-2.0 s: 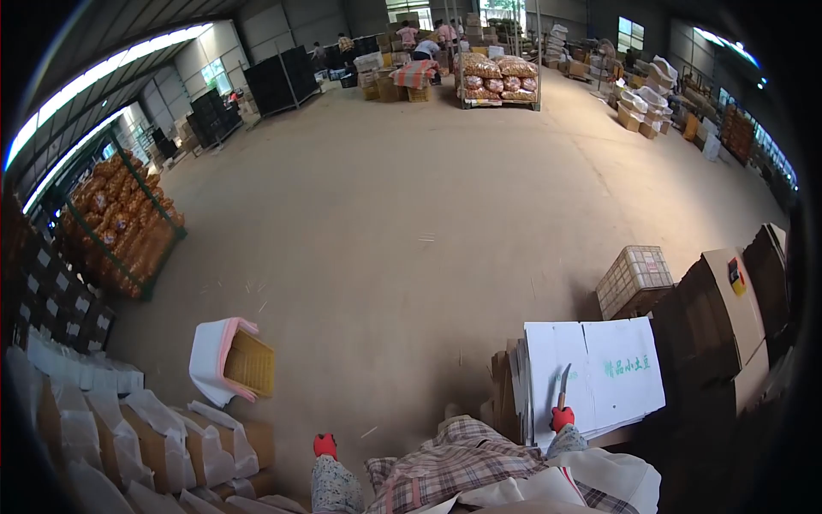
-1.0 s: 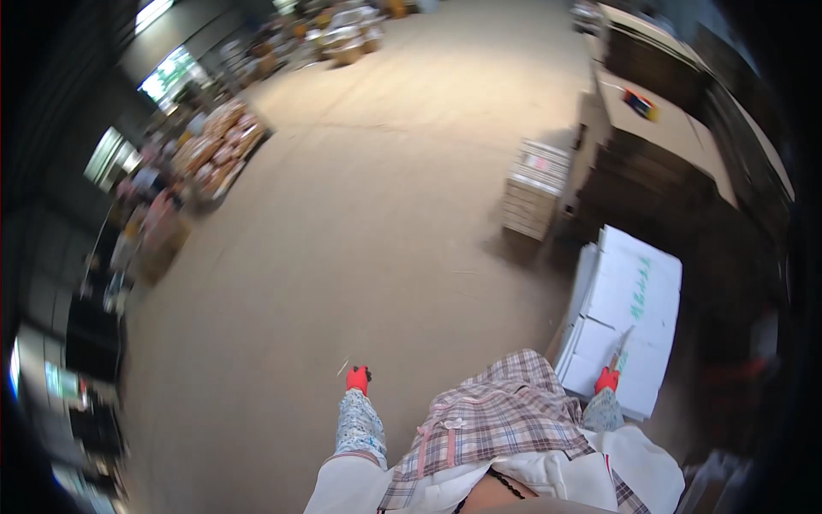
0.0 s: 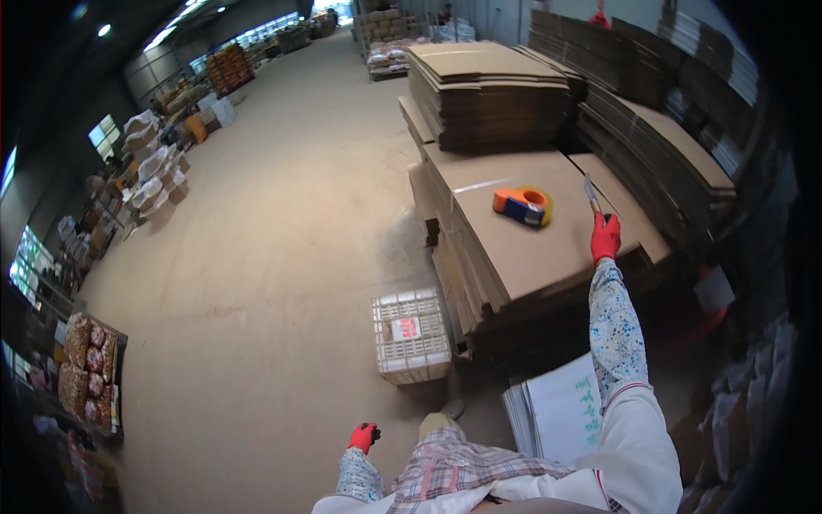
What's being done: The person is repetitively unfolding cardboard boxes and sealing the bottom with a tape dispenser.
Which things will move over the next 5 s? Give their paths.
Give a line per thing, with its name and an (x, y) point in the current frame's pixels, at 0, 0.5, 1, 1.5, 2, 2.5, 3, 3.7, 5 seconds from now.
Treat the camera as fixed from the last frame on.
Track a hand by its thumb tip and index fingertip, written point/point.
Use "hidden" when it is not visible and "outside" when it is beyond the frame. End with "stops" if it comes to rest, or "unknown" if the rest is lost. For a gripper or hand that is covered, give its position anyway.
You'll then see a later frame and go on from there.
curved knife: (593, 202) (566, 208) stops
orange and blue tape dispenser: (523, 206) (514, 201) (571, 229) (606, 508) outside outside (680, 472) (712, 454) (718, 446)
white cardboard box with green print: (565, 409) (565, 409) (565, 409) (574, 434) (575, 431) (584, 433) (624, 429) (622, 426) (610, 444)
left hand: (373, 425)/(374, 427) (359, 437)/(363, 442) (417, 365)/(416, 370) (539, 375)/(535, 360) (575, 363)/(563, 355) (611, 323)/(611, 308) (661, 324)/(659, 306) (629, 329)/(630, 315) (642, 372)/(644, 364)
right hand: (599, 214)/(604, 219) (519, 213)/(531, 199) (577, 251)/(568, 248) (611, 512)/(608, 505) (594, 513)/outside outside/(640, 513) (668, 483)/(669, 485) (684, 462)/(699, 463) (700, 451)/(707, 451)

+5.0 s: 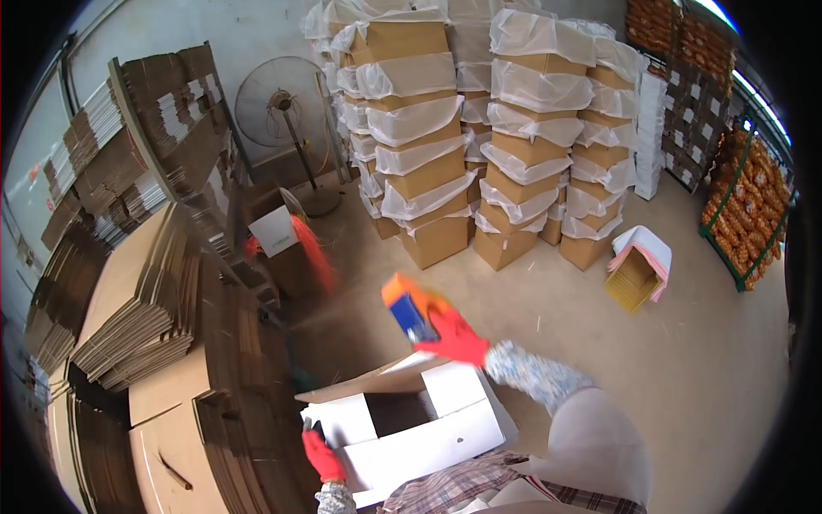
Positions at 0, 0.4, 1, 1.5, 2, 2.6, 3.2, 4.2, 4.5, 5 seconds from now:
orange and blue tape dispenser: (414, 308) (355, 422) (363, 449) (364, 458) (379, 441) (373, 450) (506, 384) (507, 387) (511, 391) (506, 357)
white cardboard box with green print: (405, 424) (411, 432) (420, 429) (417, 426) (417, 436) (419, 438) (408, 440) (548, 311) stops
white cardboard box with green print: hidden hidden hidden hidden hidden hidden hidden (406, 429) (408, 429) (394, 446)
left hand: (314, 429)/(309, 417) (338, 437)/(325, 425) (317, 447)/(293, 415) (316, 444)/(317, 429) (286, 460)/(281, 460) (334, 448)/(331, 448) (329, 447)/(323, 446) (339, 456)/(346, 464) (333, 454)/(324, 463) (263, 467)/(253, 455)
right hand: (413, 347)/(420, 316) (399, 441)/(384, 424) (391, 439)/(377, 443) (399, 455)/(382, 450) (398, 436)/(385, 426) (392, 452)/(383, 442) (495, 389)/(504, 385) (493, 384)/(509, 385) (499, 385)/(515, 383) (504, 349)/(500, 356)

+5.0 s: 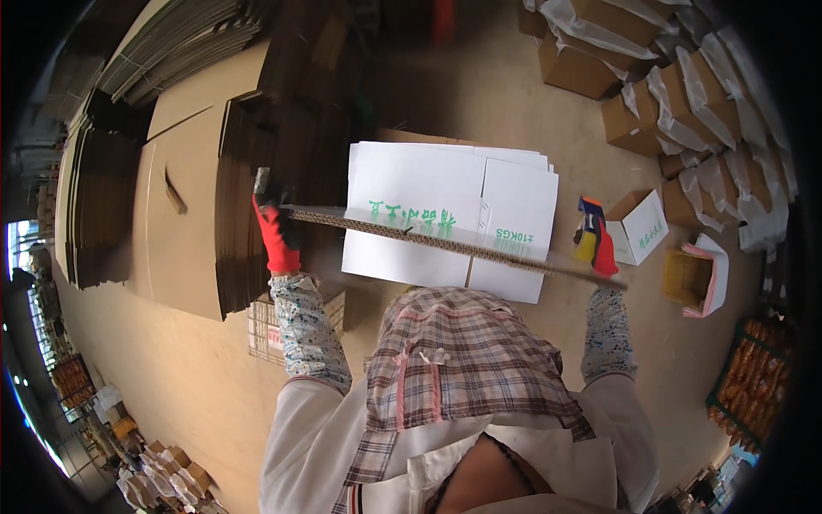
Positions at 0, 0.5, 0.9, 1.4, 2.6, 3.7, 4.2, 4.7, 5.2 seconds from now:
orange and blue tape dispenser: (590, 229) (554, 222) (587, 147) (554, 222) (395, 228) (399, 271) (422, 245) (408, 244) (573, 262)
white cardboard box with green print: (443, 238) (448, 230) (461, 238) (462, 237) (460, 229) (458, 218) (448, 222) (456, 233) (447, 236)
left hand: (279, 200)/(273, 181) (310, 202)/(303, 186) (317, 241)/(301, 218) (408, 266)/(409, 242) (332, 207)/(332, 192) (358, 245)/(365, 225) (290, 218)/(278, 206) (367, 220)/(355, 211) (358, 213)/(356, 210)
right hand: (595, 220)/(585, 222) (548, 264)/(559, 226) (562, 199)/(599, 158) (543, 267)/(553, 210) (427, 258)/(415, 235) (439, 292)/(430, 271) (451, 249)/(440, 233) (408, 246)/(403, 234) (579, 246)/(576, 249)

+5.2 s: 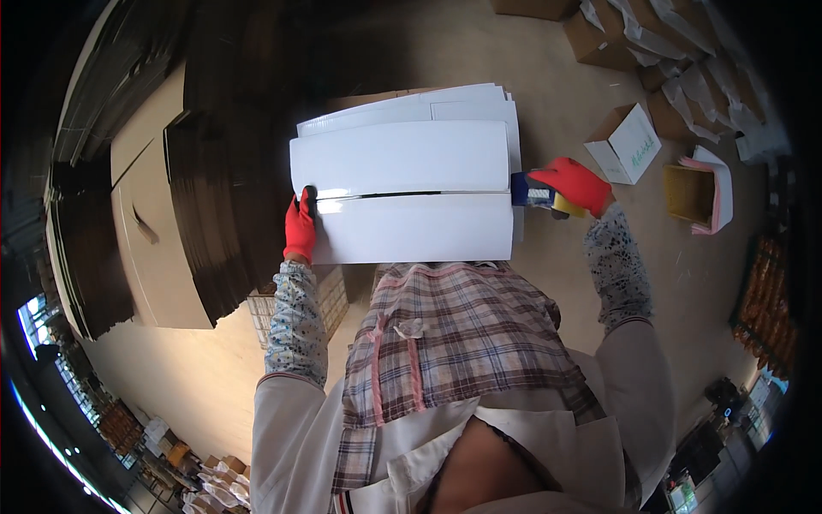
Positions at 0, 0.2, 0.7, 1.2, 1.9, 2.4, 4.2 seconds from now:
orange and blue tape dispenser: (542, 194) (538, 173) (557, 276) (537, 170) (457, 217) (494, 86) (332, 198)
white cardboard box with green print: (403, 193) (403, 195) (575, 152) (631, 232) stops
white cardboard box with green print: (403, 172) (403, 172) (403, 172) (400, 147) (289, 298) (130, 372) (266, 134)
left hand: (305, 194)/(307, 190) (298, 201)/(300, 196) (408, 193)/(420, 182) (292, 192)/(296, 189) (249, 206)/(219, 198) (249, 256)/(234, 241) (276, 190)/(277, 174)
right hand: (543, 175)/(544, 179) (534, 175)/(543, 177) (567, 255)/(556, 258) (531, 159)/(538, 170) (482, 278)/(476, 211) (486, 148)/(514, 108) (377, 202)/(361, 190)

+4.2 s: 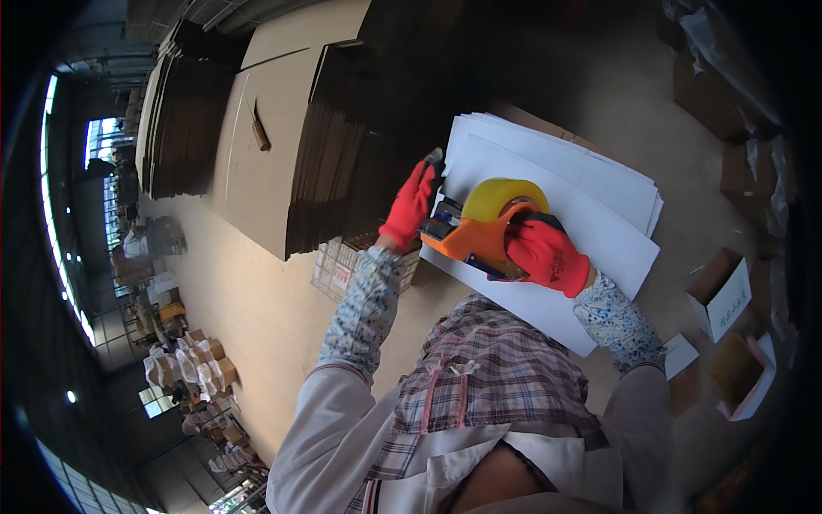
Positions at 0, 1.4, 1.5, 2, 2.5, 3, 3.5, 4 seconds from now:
orange and blue tape dispenser: (482, 227) (509, 268) (592, 313) (642, 300) (602, 373) (643, 286) (673, 288) (651, 270)
white cardboard box with green print: (546, 244) (534, 246) (533, 247) (529, 242) (659, 277) (679, 337) stops
white cardboard box with green print: (530, 236) (530, 236) (530, 236) (530, 236) (530, 236) (535, 209) (529, 258) (530, 240)
left hand: (429, 184)/(435, 165) (445, 198)/(441, 186) (446, 197)/(439, 184) (440, 196)/(441, 184) (538, 255)/(555, 249) (438, 171)/(436, 171) (376, 160)/(366, 145) (392, 161)/(382, 137)
right hand: (519, 257)/(513, 240) (532, 292)/(528, 262) (609, 326)/(604, 308) (623, 301)/(637, 295) (625, 361)/(613, 354) (641, 268)/(645, 280) (697, 279)/(688, 267) (625, 308)/(656, 276)

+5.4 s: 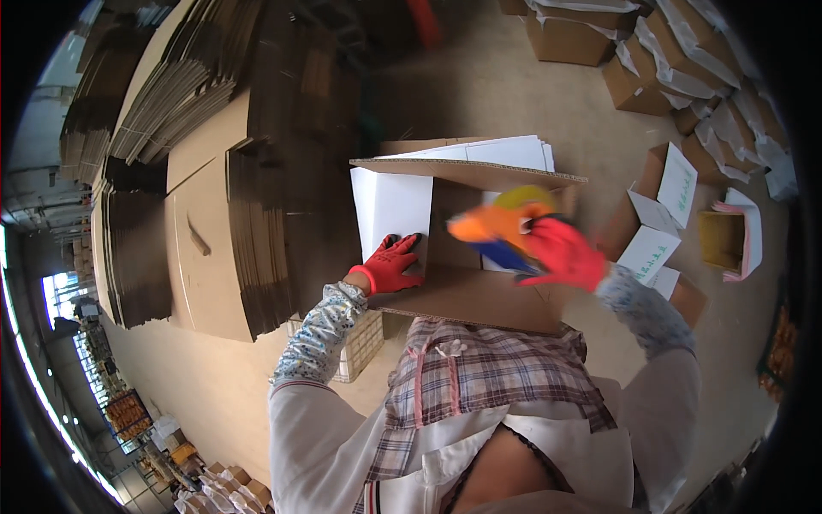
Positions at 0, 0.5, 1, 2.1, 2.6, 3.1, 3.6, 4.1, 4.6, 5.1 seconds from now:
orange and blue tape dispenser: (503, 231) (433, 167) (475, 196) (411, 242) (473, 252) (573, 250) (576, 307) (570, 209) (592, 203) (494, 234)
white cardboard box with green print: (465, 242) (451, 236) (449, 220) (444, 228) (465, 234) (464, 232) (540, 204) (644, 133) stops
white cardboard box with green print: (435, 194) (435, 194) (435, 194) (435, 194) (435, 194) (435, 194) (435, 194) (449, 210) (404, 217) (421, 244)
left hand: (419, 277)/(414, 254) (383, 215)/(367, 201) (377, 203)/(375, 199) (371, 233)/(364, 224) (376, 227)/(369, 221) (370, 222)/(364, 218) (446, 232)/(455, 221) (367, 221)/(356, 226) (289, 244)/(284, 230) (289, 209)/(285, 200)
right hand: (518, 272)/(520, 232) (467, 224)/(479, 191) (481, 245)/(492, 215) (420, 246)/(419, 234) (493, 265)/(485, 248) (568, 240)/(572, 231) (597, 290)/(579, 286) (558, 204)/(572, 210) (601, 195)/(596, 185) (501, 278)/(503, 220)

